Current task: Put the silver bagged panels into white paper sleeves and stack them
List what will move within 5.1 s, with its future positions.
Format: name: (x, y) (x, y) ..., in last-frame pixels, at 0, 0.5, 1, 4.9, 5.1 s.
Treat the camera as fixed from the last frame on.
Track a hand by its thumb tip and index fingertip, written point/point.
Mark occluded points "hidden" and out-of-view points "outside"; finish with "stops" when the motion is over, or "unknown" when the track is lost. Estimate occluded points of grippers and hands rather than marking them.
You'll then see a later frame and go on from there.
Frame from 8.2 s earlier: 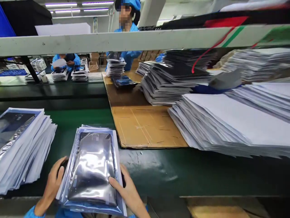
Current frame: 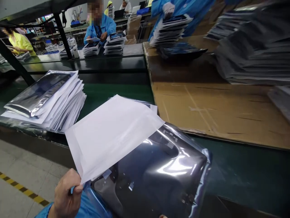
white paper sleeve: (111, 134) (89, 146) (64, 189) (202, 95) (214, 96)
left hand: (79, 185)/(82, 191) (47, 209)/(59, 205) (46, 198)/(51, 192) unknown

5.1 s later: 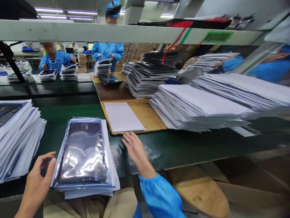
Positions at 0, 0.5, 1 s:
silver bagged panel: (83, 151) (85, 153) (90, 147)
left hand: (57, 159)/(55, 156) (70, 155)/(62, 152) (70, 169)/(60, 148)
right hand: (126, 132)/(127, 130) (105, 158)/(105, 152) (109, 163)/(106, 156)

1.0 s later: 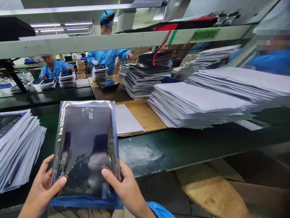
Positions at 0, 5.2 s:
silver bagged panel: (86, 153) (111, 198)
left hand: (66, 175)/(58, 155) outside
right hand: (104, 167)/(102, 161) outside/(132, 205)

